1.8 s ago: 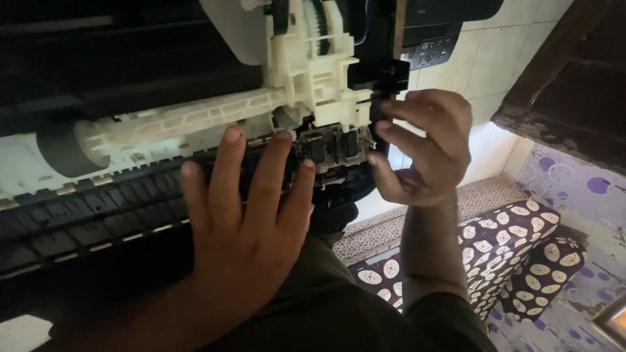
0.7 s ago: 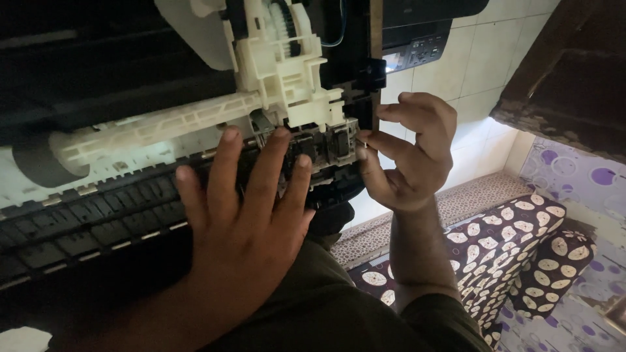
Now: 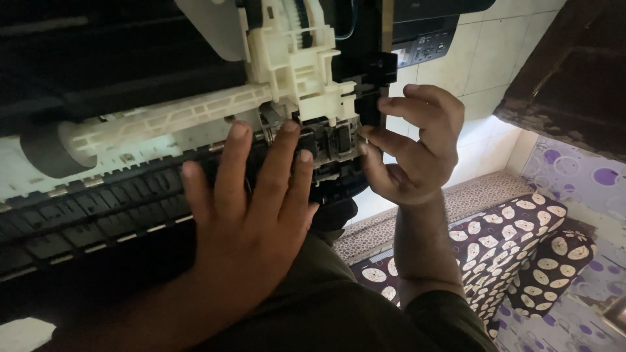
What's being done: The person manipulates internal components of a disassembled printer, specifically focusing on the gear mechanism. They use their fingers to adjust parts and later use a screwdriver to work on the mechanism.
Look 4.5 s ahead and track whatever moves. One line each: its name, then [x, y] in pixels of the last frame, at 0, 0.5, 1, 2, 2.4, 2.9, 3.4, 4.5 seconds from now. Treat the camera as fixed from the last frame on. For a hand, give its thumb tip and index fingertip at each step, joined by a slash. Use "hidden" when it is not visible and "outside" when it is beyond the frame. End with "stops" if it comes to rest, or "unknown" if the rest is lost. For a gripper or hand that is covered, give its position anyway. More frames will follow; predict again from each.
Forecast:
small printhead capping unit with two black pads: [329, 142] [327, 141] [328, 144] [321, 154] [317, 151] [319, 154] [326, 157] [336, 156]
left hand: [310, 192]/[309, 160] [302, 175]/[305, 159] [311, 204]/[314, 192] [276, 229]/[266, 197] [279, 216]/[271, 183] [286, 214]/[261, 170] [290, 205]/[267, 170] [304, 214]/[297, 181]
right hand: [363, 134]/[367, 133] [363, 139]/[365, 133] [367, 218]/[345, 172] [328, 245]/[308, 175] [322, 229]/[306, 165] [328, 238]/[313, 178] [328, 253]/[314, 184] [351, 262]/[323, 169]

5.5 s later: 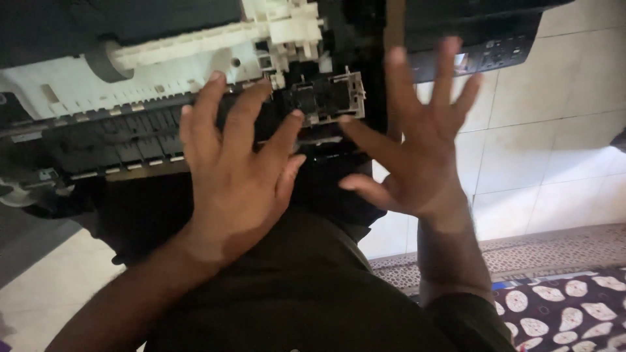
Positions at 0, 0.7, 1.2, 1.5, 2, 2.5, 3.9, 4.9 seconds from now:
left hand: [298, 156]/[295, 118] [295, 146]/[289, 113] [288, 110]/[290, 114] [291, 109]/[289, 108] [285, 106]/[281, 101] [287, 115]/[285, 112] [296, 170]/[274, 122] [301, 143]/[288, 119]
right hand: [342, 193]/[334, 116] [348, 147]/[348, 101] [351, 89]/[366, 100] [359, 84]/[364, 111] [350, 95]/[358, 101] [337, 99]/[354, 88] [351, 94]/[361, 97] [350, 90]/[358, 96]

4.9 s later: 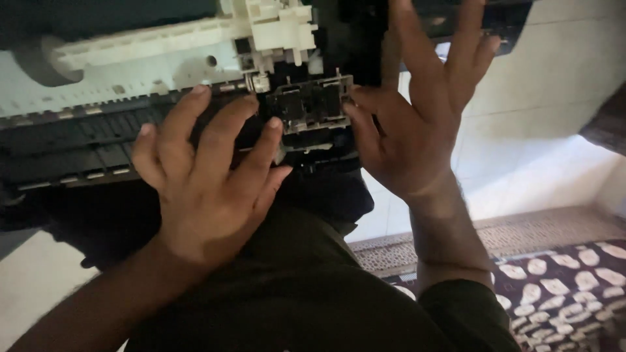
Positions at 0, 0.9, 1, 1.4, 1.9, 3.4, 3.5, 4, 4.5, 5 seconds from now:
left hand: [289, 153]/[275, 130] [146, 201]/[149, 186] [134, 193]/[138, 176] [135, 173]/[147, 180] [136, 173]/[148, 177] [284, 193]/[296, 159] stops
right hand: [345, 99]/[352, 102] [378, 110]/[413, 50] [368, 97]/[395, 39] [377, 91]/[380, 39] [369, 87]/[388, 24] [326, 144]/[319, 138] [322, 143]/[316, 141] [338, 133]/[335, 89] [349, 100]/outside [335, 89]/[345, 103]

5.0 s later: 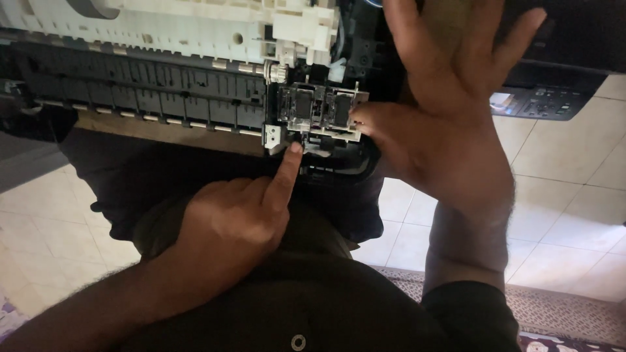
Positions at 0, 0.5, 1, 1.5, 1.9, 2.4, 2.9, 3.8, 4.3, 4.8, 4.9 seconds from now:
left hand: [276, 184]/[296, 150] [274, 186]/[295, 151] [279, 185]/[295, 150] [274, 184]/[294, 150] [274, 183]/[294, 149] [275, 183]/[295, 150] [274, 183]/[297, 149] [271, 192]/[293, 151] [289, 204]/[287, 140] [302, 212]/[295, 131] [302, 214]/[296, 131]
right hand: [350, 91]/[357, 108] [349, 94]/[384, 133] [349, 103]/[341, 61] [338, 100]/[363, 119] [360, 114]/[367, 119] [353, 114]/[379, 130] [355, 114]/[360, 117] [296, 112]/[334, 130] [303, 105]/[337, 135] [306, 129]/[320, 146] [302, 133]/[322, 147]

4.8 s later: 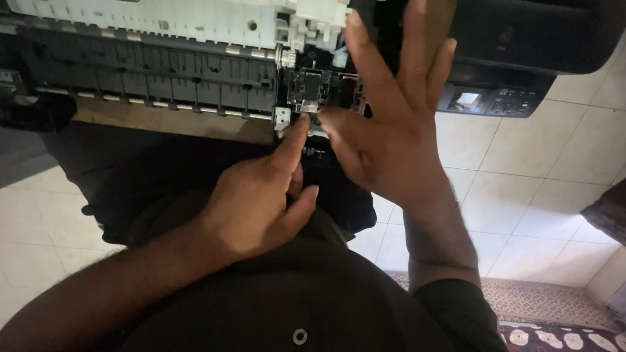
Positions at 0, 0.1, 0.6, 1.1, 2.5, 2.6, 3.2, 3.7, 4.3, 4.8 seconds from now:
small printhead capping unit with two black pads: [328, 92] [327, 92] [330, 92] [331, 94] [317, 87] [315, 84] [317, 83] [321, 87] stops
left hand: [314, 194]/[305, 116] [315, 196]/[306, 116] [303, 186]/[307, 115] [284, 161]/[296, 133] [290, 119]/[282, 80] [291, 119]/[281, 73] [288, 112]/[285, 68] [299, 129]/[279, 94] [289, 123]/[282, 129] [293, 115]/[292, 118]
right hand: [319, 111]/[330, 128] [317, 114]/[333, 129] [346, 111]/[350, 117] [363, 102]/[371, 100] [344, 92]/[345, 82] [345, 89]/[342, 88] [351, 86]/[349, 90] stops

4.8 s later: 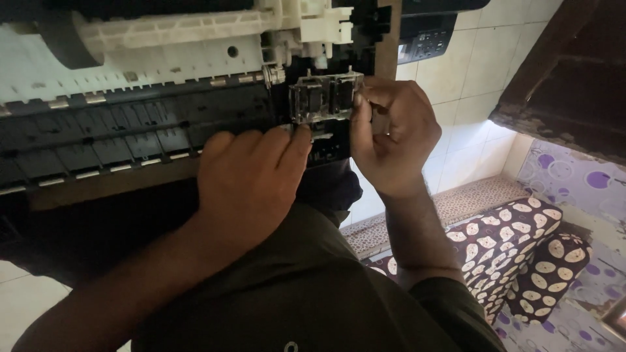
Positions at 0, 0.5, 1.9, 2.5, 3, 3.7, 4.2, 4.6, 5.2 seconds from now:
small printhead capping unit with two black pads: [328, 98] [328, 98] [320, 99] [316, 98] [312, 99] [324, 96] [311, 97] stops
left hand: [302, 133]/[303, 136] [298, 133]/[304, 135] [301, 139]/[307, 134] [297, 132]/[302, 135] [298, 133]/[305, 134] [305, 146]/[293, 106] [310, 157]/[287, 101] [302, 158]/[285, 109] [302, 152]/[277, 103]
right hand: [365, 93]/[360, 99] [362, 88]/[362, 98] [357, 87]/[359, 103] [354, 90]/[352, 102] [349, 90]/[345, 104] [365, 86]/[362, 104] [345, 88]/[358, 102] [357, 93]/[366, 91] [343, 105]/[347, 82]

